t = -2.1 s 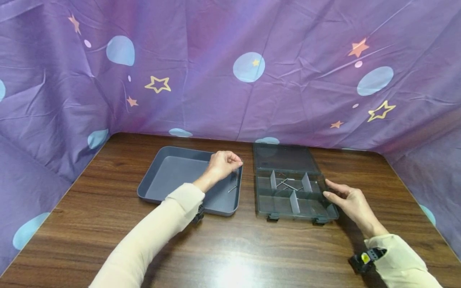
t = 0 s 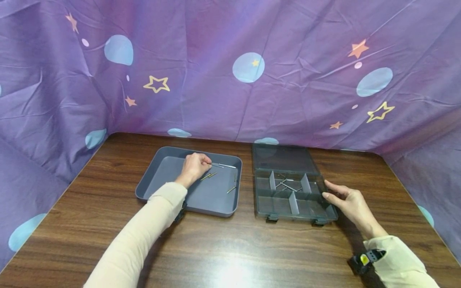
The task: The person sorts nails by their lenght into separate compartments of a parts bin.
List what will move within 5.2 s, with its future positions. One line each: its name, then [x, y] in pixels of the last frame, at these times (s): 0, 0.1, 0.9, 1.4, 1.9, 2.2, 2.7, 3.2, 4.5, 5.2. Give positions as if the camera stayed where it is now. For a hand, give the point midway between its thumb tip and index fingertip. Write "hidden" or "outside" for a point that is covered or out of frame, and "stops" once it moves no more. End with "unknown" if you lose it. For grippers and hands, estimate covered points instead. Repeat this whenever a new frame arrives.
long silver nail: [217, 166] [217, 166] [218, 168] [218, 169] [219, 168] [222, 166] [233, 163] [253, 164] [289, 176] [292, 180]
left hand: [218, 164] [218, 164] [219, 168] [219, 169] [221, 168] [224, 167] [234, 165] [252, 167] [288, 178] [291, 181]

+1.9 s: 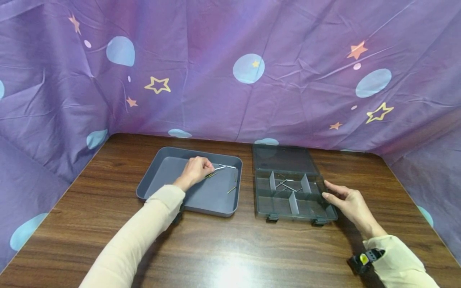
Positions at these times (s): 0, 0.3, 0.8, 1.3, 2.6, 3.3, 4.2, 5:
long silver nail: [220, 168] [222, 167] [233, 163] [253, 164] [289, 176] [292, 181] [291, 181] hidden
left hand: [221, 169] [224, 167] [234, 165] [252, 167] [288, 178] [291, 181] [291, 184] [279, 178]

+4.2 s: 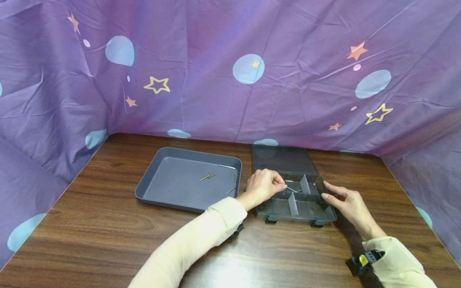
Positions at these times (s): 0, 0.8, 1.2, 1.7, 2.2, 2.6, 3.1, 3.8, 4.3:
left hand: [290, 184] [279, 178] [258, 169] [234, 164] [229, 164] [228, 164] [228, 165] [228, 169] [228, 170]

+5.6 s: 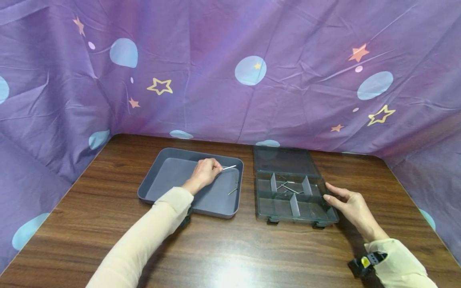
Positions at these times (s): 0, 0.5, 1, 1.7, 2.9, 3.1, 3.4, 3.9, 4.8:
long silver nail: [228, 168] [233, 164] [244, 162] [278, 170] [294, 184] [295, 187] [294, 188] hidden hidden
left hand: [229, 168] [233, 166] [244, 165] [275, 172] [290, 183] [291, 184] [291, 184] [291, 185] [269, 177]

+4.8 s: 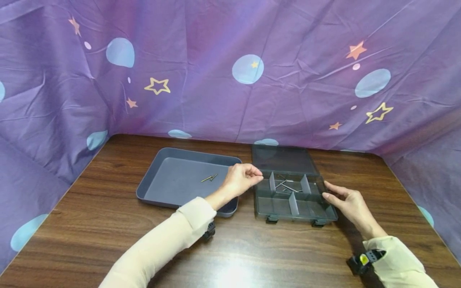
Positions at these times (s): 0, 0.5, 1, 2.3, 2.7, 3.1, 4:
short brass nail: [231, 190] [231, 190] [231, 190] [232, 190] [233, 190] [232, 187] [252, 176]
left hand: [267, 176] [245, 179] [238, 186] [236, 191] [236, 192] [236, 189] [256, 178]

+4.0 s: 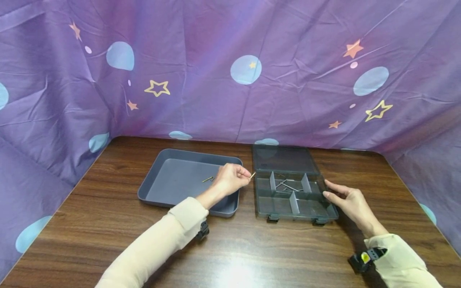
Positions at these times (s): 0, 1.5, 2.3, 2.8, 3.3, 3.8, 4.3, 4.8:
short brass nail: [252, 176] [271, 183] [266, 190] stops
left hand: [256, 177] [274, 183] [270, 181] [240, 174] [216, 175] [213, 177] stops

